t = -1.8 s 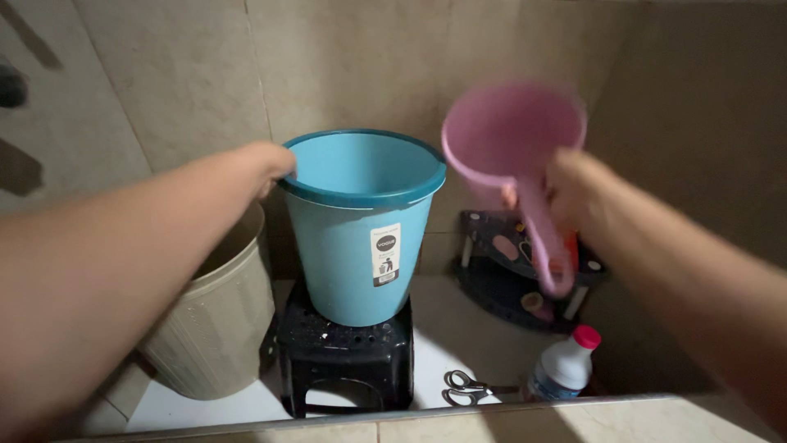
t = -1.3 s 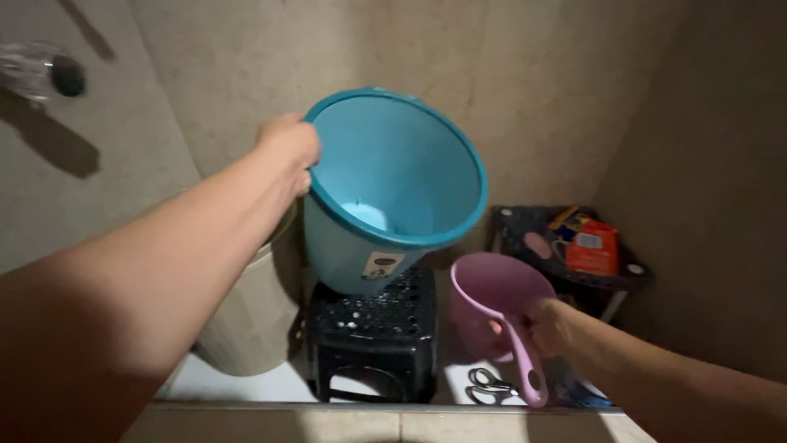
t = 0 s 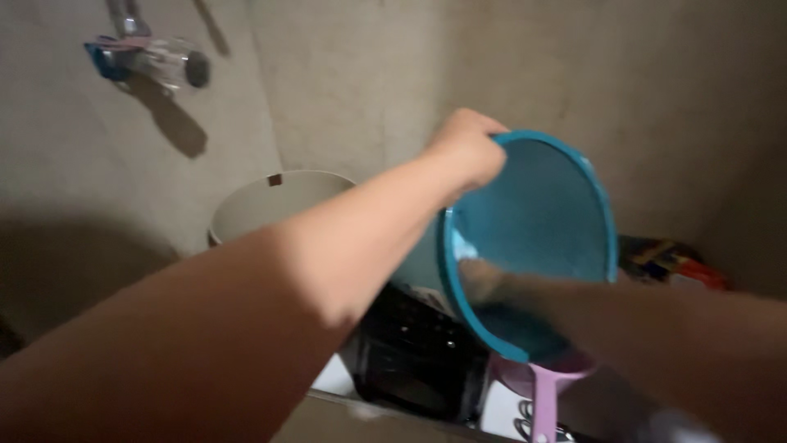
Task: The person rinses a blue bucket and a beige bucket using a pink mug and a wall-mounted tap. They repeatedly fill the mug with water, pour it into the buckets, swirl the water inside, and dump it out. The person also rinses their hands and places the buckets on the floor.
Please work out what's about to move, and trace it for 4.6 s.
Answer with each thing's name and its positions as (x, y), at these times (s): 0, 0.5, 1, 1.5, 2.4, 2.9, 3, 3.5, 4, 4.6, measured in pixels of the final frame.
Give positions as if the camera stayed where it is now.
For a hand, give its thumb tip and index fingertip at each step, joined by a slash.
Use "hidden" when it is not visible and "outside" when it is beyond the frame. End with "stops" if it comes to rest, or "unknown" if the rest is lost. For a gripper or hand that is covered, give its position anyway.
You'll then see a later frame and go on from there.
blue plastic bucket: (514, 244) (518, 247) (529, 241) (499, 203) (483, 201) (557, 219) (554, 200) (541, 195) (516, 180) (527, 135)
left hand: (485, 161)/(511, 140) (495, 168)/(530, 144) (516, 157)/(534, 143) (430, 134)/(407, 119) (506, 295)/(500, 283) (441, 179)/(438, 164) (419, 170)/(414, 167) (440, 256)/(446, 260) (445, 280)/(462, 284) (428, 292)/(441, 299)
right hand: (457, 296)/(445, 282) (434, 315)/(427, 303) (418, 281)/(413, 272) (593, 181)/(592, 192) (594, 138)/(569, 97) (627, 128)/(619, 118) (631, 109)/(622, 105) (611, 113)/(585, 85) (553, 137)/(514, 87) (539, 148)/(496, 107)

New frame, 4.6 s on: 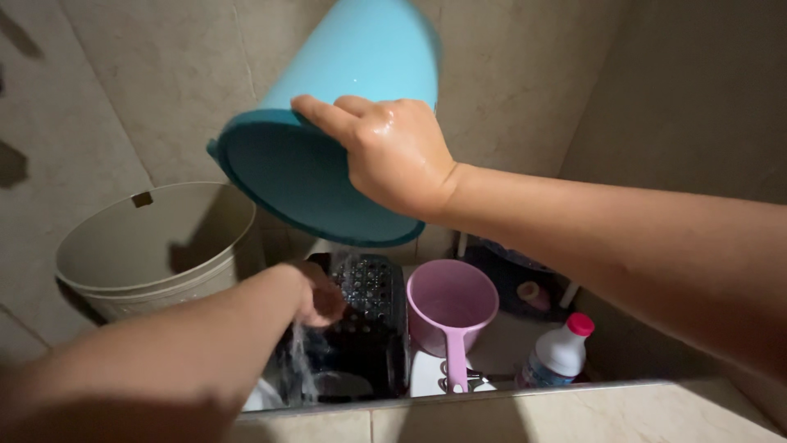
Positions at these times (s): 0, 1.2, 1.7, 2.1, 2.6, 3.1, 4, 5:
blue plastic bucket: (338, 123) (333, 122) (372, 128) (498, 187) (743, 344) (656, 320) (626, 337) (626, 337)
left hand: (320, 287)/(334, 290) (277, 222)/(303, 221) (289, 217)/(311, 227) (417, 242)/(435, 248) (547, 319)/(558, 329) (528, 324)/(529, 337) (482, 315)/(487, 315) (98, 258)/(106, 266)
right hand: (353, 133)/(300, 99) (396, 144)/(349, 111) (457, 214)/(424, 196) (636, 293)/(630, 256) outside (786, 433)/(749, 431) outside (222, 228)/(239, 232)

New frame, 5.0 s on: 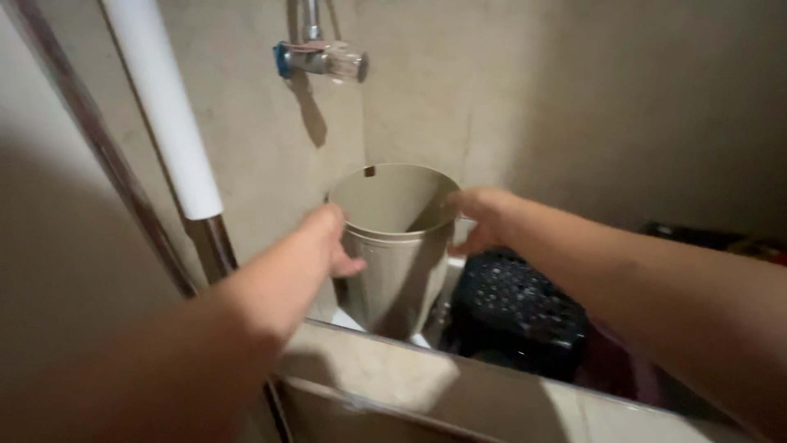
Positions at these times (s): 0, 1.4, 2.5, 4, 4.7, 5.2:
beige plastic bucket: (393, 246) (514, 198) (537, 173) (478, 160) (447, 197) (516, 206)
left hand: (343, 206)/(340, 213) (404, 162)/(407, 189) (375, 214)/(391, 228) (357, 259)/(399, 281) (352, 187)/(388, 220) (471, 227)/(433, 163)
right hand: (445, 201)/(452, 208) (576, 154)/(581, 129) (601, 117)/(637, 83) (620, 124)/(620, 157) (547, 117)/(527, 133) (575, 99)/(549, 103)

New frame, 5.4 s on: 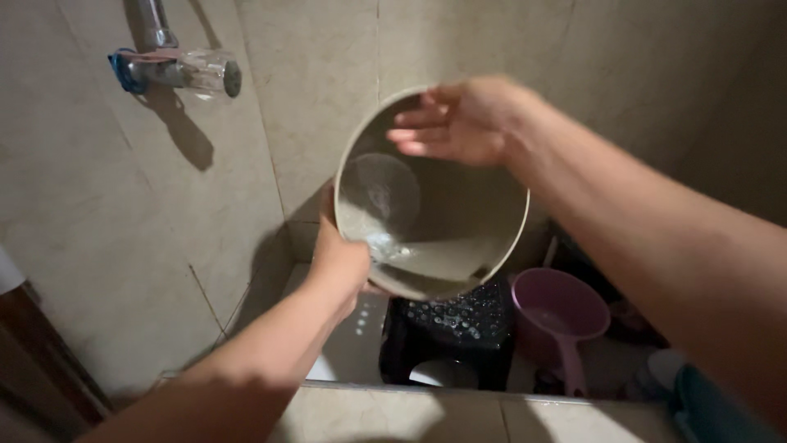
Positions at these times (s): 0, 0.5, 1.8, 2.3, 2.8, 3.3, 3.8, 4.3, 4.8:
beige plastic bucket: (427, 194) (396, 159) (455, 163) (486, 171) (458, 198) (423, 211) (423, 222) (390, 189) (414, 181)
black plastic stool: (448, 332) (448, 332) (448, 332) (464, 331) (430, 338) (392, 336) stops
clear tap knob: (213, 74) (213, 74) (213, 74) (213, 74) (213, 74) (213, 74) (213, 74) (195, 60) (196, 61)
left hand: (372, 232)/(343, 180) (390, 244)/(395, 245) (389, 307)/(394, 311) (418, 323)/(416, 345) (376, 311)/(379, 320) (320, 263)/(317, 282) (367, 127)/(373, 142) (322, 128)/(334, 129) (325, 117)/(348, 138)
right hand: (442, 87)/(426, 106) (470, 187)/(466, 139) (574, 185)/(555, 83) (584, 167)/(592, 136) (543, 163)/(525, 182) (516, 140)/(516, 164) (221, 28)/(234, 52) (189, 68)/(200, 55) (214, 87)/(206, 37)

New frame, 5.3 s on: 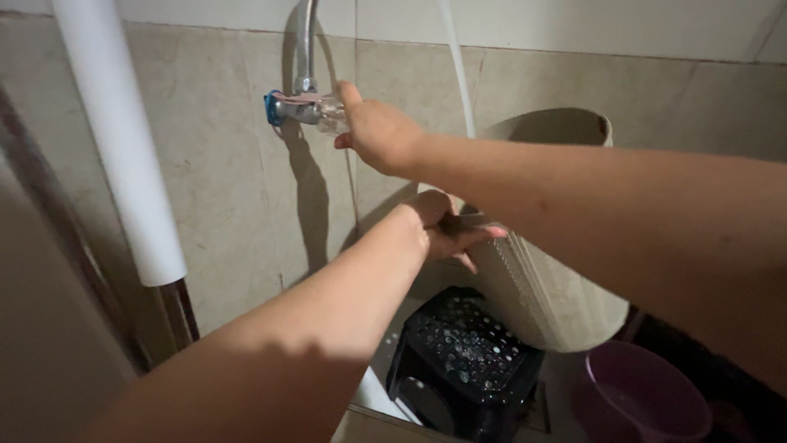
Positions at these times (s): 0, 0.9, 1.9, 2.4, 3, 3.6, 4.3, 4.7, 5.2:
beige plastic bucket: (535, 234) (505, 271) (504, 260) (504, 258) (504, 258) (504, 258) (504, 258) (504, 258) (505, 244)
clear tap knob: (332, 114) (341, 119) (341, 119) (341, 119) (341, 119) (341, 119) (338, 131) (348, 124) (346, 129)
left hand: (469, 196)/(474, 209) (428, 215)/(435, 238) (440, 168)/(437, 172) (478, 99)/(476, 109) (460, 94)/(459, 104) (455, 110)/(455, 117) (370, 225)/(363, 236) (397, 226)/(397, 239) (391, 205)/(390, 222)
right hand: (339, 137)/(342, 83) (454, 137)/(444, 140) (460, 139)/(450, 141) (487, 123)/(481, 124) (463, 145)/(459, 148) (406, 93)/(406, 80) (338, 106)/(349, 132) (345, 96)/(342, 126) (563, 186)/(586, 200)

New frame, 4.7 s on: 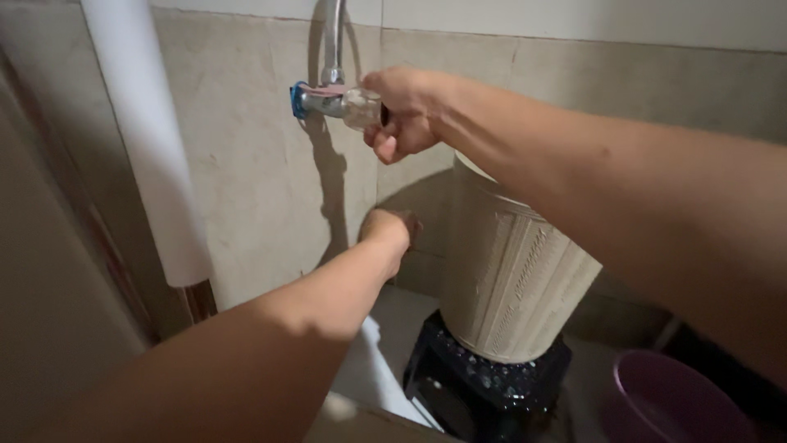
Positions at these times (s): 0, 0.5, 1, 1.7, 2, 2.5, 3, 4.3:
beige plastic bucket: (514, 258) (521, 237) (528, 222) (557, 240) (563, 233) (565, 225) (565, 222) (593, 274)
left hand: (410, 215)/(410, 228) (405, 193)/(403, 211) (459, 190)/(458, 155) (366, 274)/(372, 275) (362, 293)/(377, 297) (389, 246)/(390, 269) (481, 210)/(488, 182) (533, 255)/(542, 183)
right hand: (362, 80)/(357, 111) (585, 178)/(609, 193) (570, 220)/(584, 163) (617, 191)/(619, 178) (620, 186)/(622, 172) (603, 183)/(619, 155) (558, 323)/(569, 312) (493, 304)/(503, 306)

